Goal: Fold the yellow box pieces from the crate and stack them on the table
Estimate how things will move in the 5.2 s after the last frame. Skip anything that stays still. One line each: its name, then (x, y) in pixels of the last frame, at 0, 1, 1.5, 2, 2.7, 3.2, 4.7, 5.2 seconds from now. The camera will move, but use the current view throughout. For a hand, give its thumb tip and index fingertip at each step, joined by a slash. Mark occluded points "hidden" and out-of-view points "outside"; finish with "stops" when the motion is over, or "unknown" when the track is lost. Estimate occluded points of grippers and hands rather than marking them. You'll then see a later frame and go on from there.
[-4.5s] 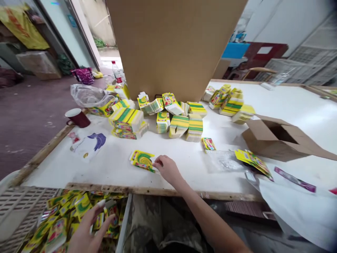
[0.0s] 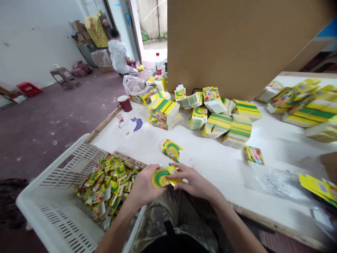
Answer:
yellow and green carton: (172, 150) (172, 150) (171, 150) (149, 172) (157, 169) (165, 177) (125, 177) hidden
yellow and green carton: hidden hidden hidden (171, 151) (171, 151) (171, 151) (170, 151) (161, 158)
left hand: (163, 185)/(162, 168) (164, 182)/(159, 167) (134, 178)/(126, 170) (149, 170)/(152, 162) (142, 171)/(141, 157) (171, 187)/(161, 166) (132, 179)/(122, 172) (157, 175)/(156, 163)
right hand: (172, 186)/(165, 178) (170, 179)/(165, 171) (176, 158)/(178, 154) (162, 182)/(167, 182) (173, 171)/(171, 172) (173, 170)/(172, 161) (177, 157)/(180, 154) (170, 170)/(175, 170)

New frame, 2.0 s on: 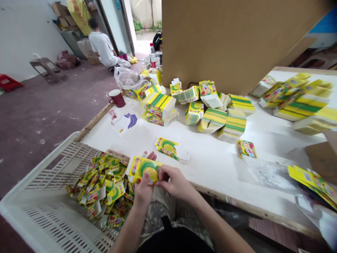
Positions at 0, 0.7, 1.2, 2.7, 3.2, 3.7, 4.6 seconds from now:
yellow and green carton: (145, 171) (153, 167) (162, 175) (119, 177) hidden hidden hidden
yellow and green carton: (167, 148) (167, 148) (167, 148) (167, 147) (158, 155) (147, 169) (151, 182)
left hand: (145, 169)/(149, 160) (137, 171)/(136, 155) (168, 184)/(158, 163) (128, 178)/(117, 171) (153, 173)/(152, 160) unknown
right hand: (159, 180)/(163, 179) (170, 168)/(168, 169) (170, 168)/(168, 158) (173, 153)/(176, 150) (166, 167)/(171, 167) (159, 177)/(159, 172) (168, 175)/(160, 171)

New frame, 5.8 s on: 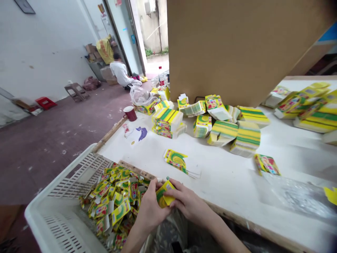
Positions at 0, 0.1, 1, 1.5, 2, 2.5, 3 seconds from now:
yellow and green carton: (165, 194) (169, 195) (139, 192) hidden hidden hidden hidden
yellow and green carton: (176, 160) (176, 160) (175, 158) (170, 162) (156, 178) (166, 186) (173, 188)
left hand: (172, 202)/(162, 181) (174, 204)/(165, 181) (140, 190)/(136, 182) (161, 181)/(159, 170) (149, 180)/(157, 167) (162, 197)/(152, 163) (169, 184)/(166, 176)
right hand: (175, 201)/(163, 194) (176, 203)/(166, 200) (182, 166)/(182, 162) (175, 171)/(181, 167) (165, 189)/(167, 181) (178, 181)/(174, 181) (178, 177)/(162, 178)

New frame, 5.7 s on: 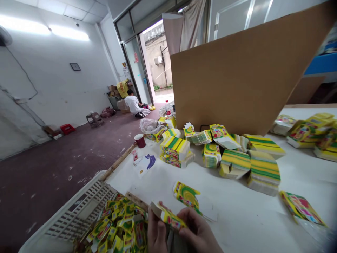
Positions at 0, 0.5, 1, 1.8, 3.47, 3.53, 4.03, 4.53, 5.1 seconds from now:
yellow and green carton: (170, 218) (177, 227) (187, 237) (184, 242) (164, 228) (149, 225) hidden hidden hidden
yellow and green carton: (187, 195) (187, 195) (187, 195) (187, 195) (187, 195) (187, 195) (186, 194) (161, 224) (173, 215)
left hand: (159, 216)/(166, 208) (183, 249)/(172, 209) (180, 235)/(179, 215) (179, 241)/(178, 219) (161, 241)/(155, 212) (150, 238)/(142, 214) (170, 243)/(164, 221) (146, 214)/(159, 203) (167, 213)/(168, 211)
right hand: (178, 229)/(178, 226) (184, 236)/(179, 235) (184, 233)/(173, 222) outside (185, 219)/(183, 202) (188, 208)/(188, 200) (197, 204)/(194, 199) (173, 250)/(180, 234) (182, 223)/(183, 229)

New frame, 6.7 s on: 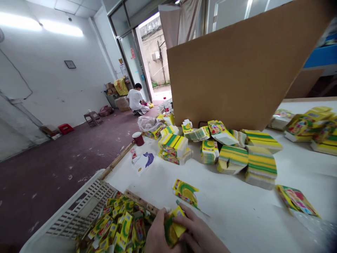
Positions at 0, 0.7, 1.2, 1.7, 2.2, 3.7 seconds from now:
yellow and green carton: (174, 225) (171, 228) (167, 224) (138, 234) hidden hidden
yellow and green carton: (186, 192) (186, 192) (186, 192) (183, 193) (183, 193) (167, 216)
left hand: (178, 236)/(169, 210) (175, 238)/(162, 209) (169, 232)/(158, 208) (140, 233)/(135, 221) (161, 235)/(158, 221) (161, 211)/(165, 211)
right hand: (185, 235)/(173, 220) (178, 237)/(172, 230) (174, 228)/(167, 214) (191, 202)/(191, 196) (191, 203)/(194, 196) (177, 225)/(177, 223)

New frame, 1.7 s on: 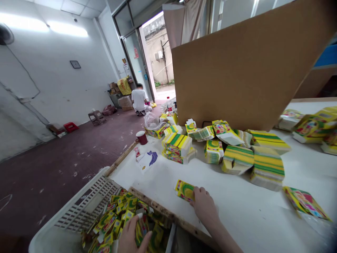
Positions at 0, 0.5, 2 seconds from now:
yellow and green carton: (186, 191) (187, 192) (173, 213)
left hand: (144, 229)/(139, 217) (165, 232)/(162, 218) (166, 208)/(169, 208)
right hand: (194, 201)/(194, 195) (195, 201)/(198, 195) (182, 221)/(182, 220)

